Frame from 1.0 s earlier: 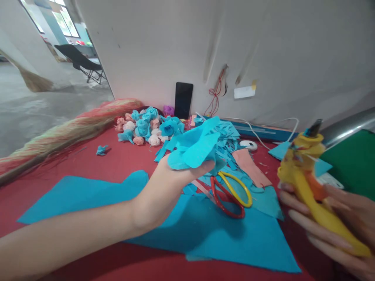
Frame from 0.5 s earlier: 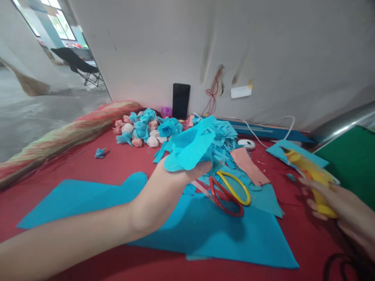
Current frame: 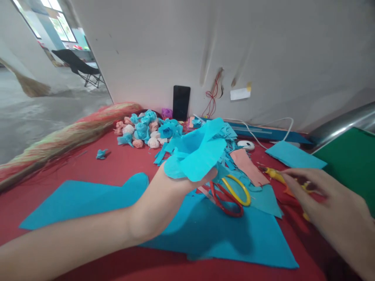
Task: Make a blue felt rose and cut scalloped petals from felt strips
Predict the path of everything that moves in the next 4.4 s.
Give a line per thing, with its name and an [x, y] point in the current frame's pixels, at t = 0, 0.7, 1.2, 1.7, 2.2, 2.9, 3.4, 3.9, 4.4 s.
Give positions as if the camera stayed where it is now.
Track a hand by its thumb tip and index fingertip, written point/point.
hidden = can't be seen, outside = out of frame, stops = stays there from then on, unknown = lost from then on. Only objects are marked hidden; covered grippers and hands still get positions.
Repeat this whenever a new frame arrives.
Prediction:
blue felt rose: [198, 152] [200, 161] [199, 160] [199, 166] [201, 174] [205, 184] [199, 184] [193, 183] [199, 167]
left hand: [218, 167]/[223, 166] [231, 179]/[235, 170] [231, 180]/[224, 170] [238, 186]/[239, 178] [242, 195]/[232, 175] [237, 214]/[238, 199] unknown
right hand: [281, 181]/[278, 178] [231, 215]/[221, 180] unknown

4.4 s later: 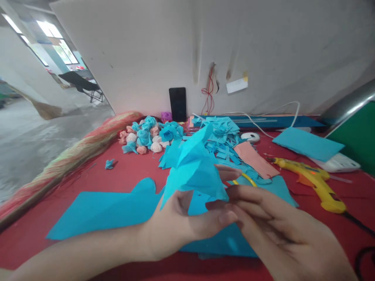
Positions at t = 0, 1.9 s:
blue felt rose: [193, 168] [210, 162]
left hand: [239, 210]/[246, 188] [222, 183]/[226, 188]
right hand: [225, 209]/[219, 197] [219, 195]/[218, 207]

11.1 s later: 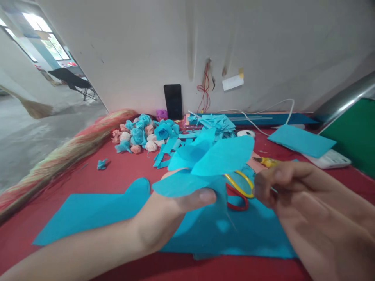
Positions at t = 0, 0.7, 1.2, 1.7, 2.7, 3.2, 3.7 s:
blue felt rose: [205, 164] [199, 159] [196, 156] [199, 158] [215, 210] [218, 217] [243, 168]
right hand: [281, 192]/[274, 195] [269, 146]/[275, 162] [257, 158]/[255, 163] [246, 165]/[248, 163] [225, 210]/[219, 227] [217, 221]/[205, 225] [219, 196]/[211, 203]

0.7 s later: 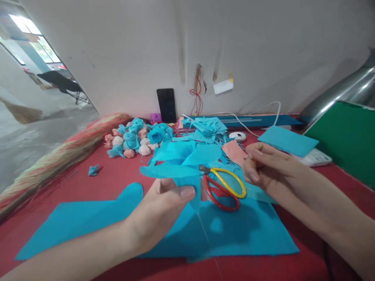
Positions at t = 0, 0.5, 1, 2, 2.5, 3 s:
blue felt rose: [185, 163] [183, 160] [187, 162] [203, 212] [206, 218] [228, 170]
right hand: [251, 148]/[257, 164] [241, 161]/[239, 165] [233, 167]/[236, 164] [213, 212]/[207, 229] [204, 223]/[194, 228] [206, 198]/[200, 205]

